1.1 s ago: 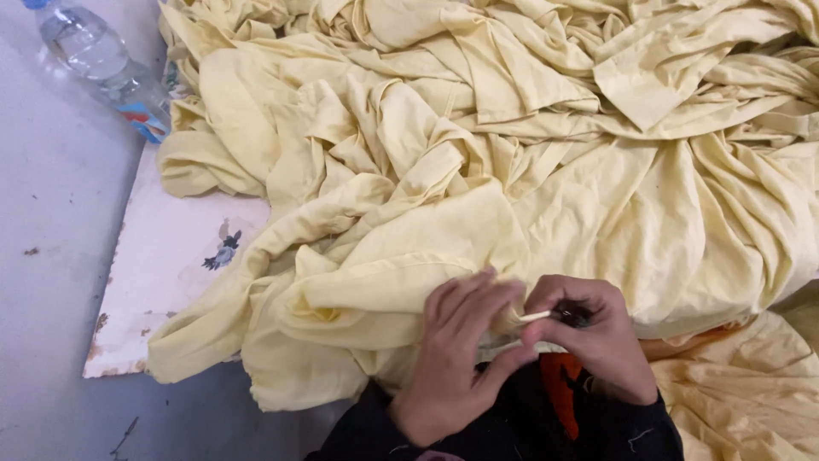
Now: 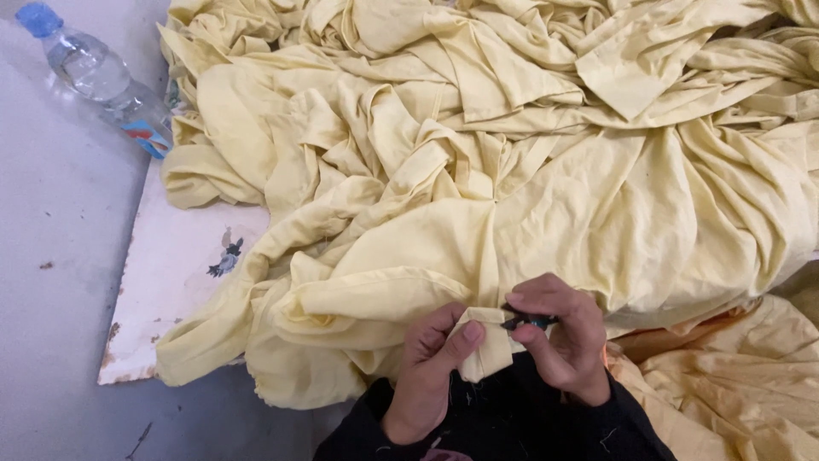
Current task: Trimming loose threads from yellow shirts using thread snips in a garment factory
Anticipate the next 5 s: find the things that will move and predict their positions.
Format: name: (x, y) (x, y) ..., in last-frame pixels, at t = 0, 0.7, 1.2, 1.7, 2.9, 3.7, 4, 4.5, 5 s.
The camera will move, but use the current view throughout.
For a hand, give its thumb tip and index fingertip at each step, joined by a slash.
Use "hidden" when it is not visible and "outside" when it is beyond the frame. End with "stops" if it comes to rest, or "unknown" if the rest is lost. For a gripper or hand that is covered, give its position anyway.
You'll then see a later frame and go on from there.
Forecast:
pale yellow shirt: (429, 269) (434, 261) (420, 264) (466, 275) (459, 110) (443, 211) (439, 201) (432, 223) (409, 242)
teal and black thread snips: (531, 320) (546, 335) (598, 340) hidden hidden (527, 177) (547, 156) (549, 167) (533, 192)
left hand: (479, 325)/(488, 336) (491, 345)/(477, 320) (377, 341)/(377, 327) (344, 321)/(354, 288) (162, 232)/(115, 139) (414, 196)/(372, 160) (387, 191)/(374, 190) (475, 316)/(451, 279) (231, 238)/(176, 244)
right hand: (515, 330)/(516, 300) (522, 336)/(531, 316) (590, 287)/(601, 352) (753, 216)/(780, 182) unknown

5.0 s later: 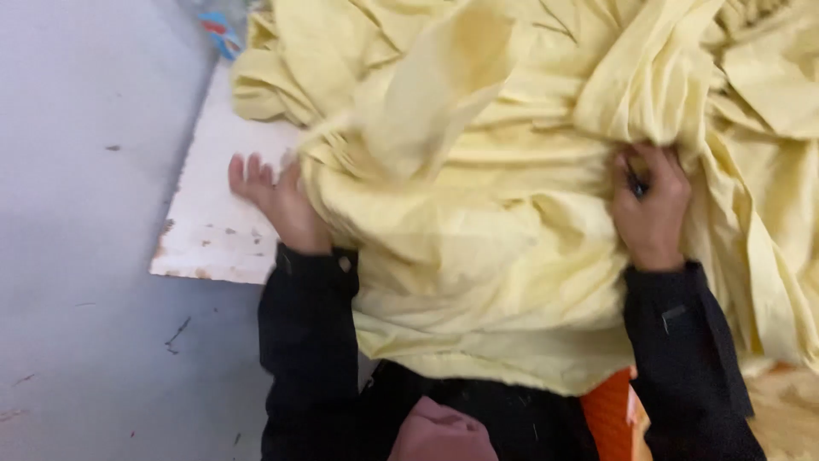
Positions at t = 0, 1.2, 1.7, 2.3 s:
pale yellow shirt: (480, 205) (544, 210) (509, 246) (529, 244)
teal and black thread snips: (633, 179) outside outside (724, 274)
left hand: (295, 162)/(239, 156) (437, 251)/(427, 246) (191, 291)/(161, 291) (462, 270)/(431, 231)
right hand: (627, 157)/(631, 144) outside outside (697, 257)/(742, 236)

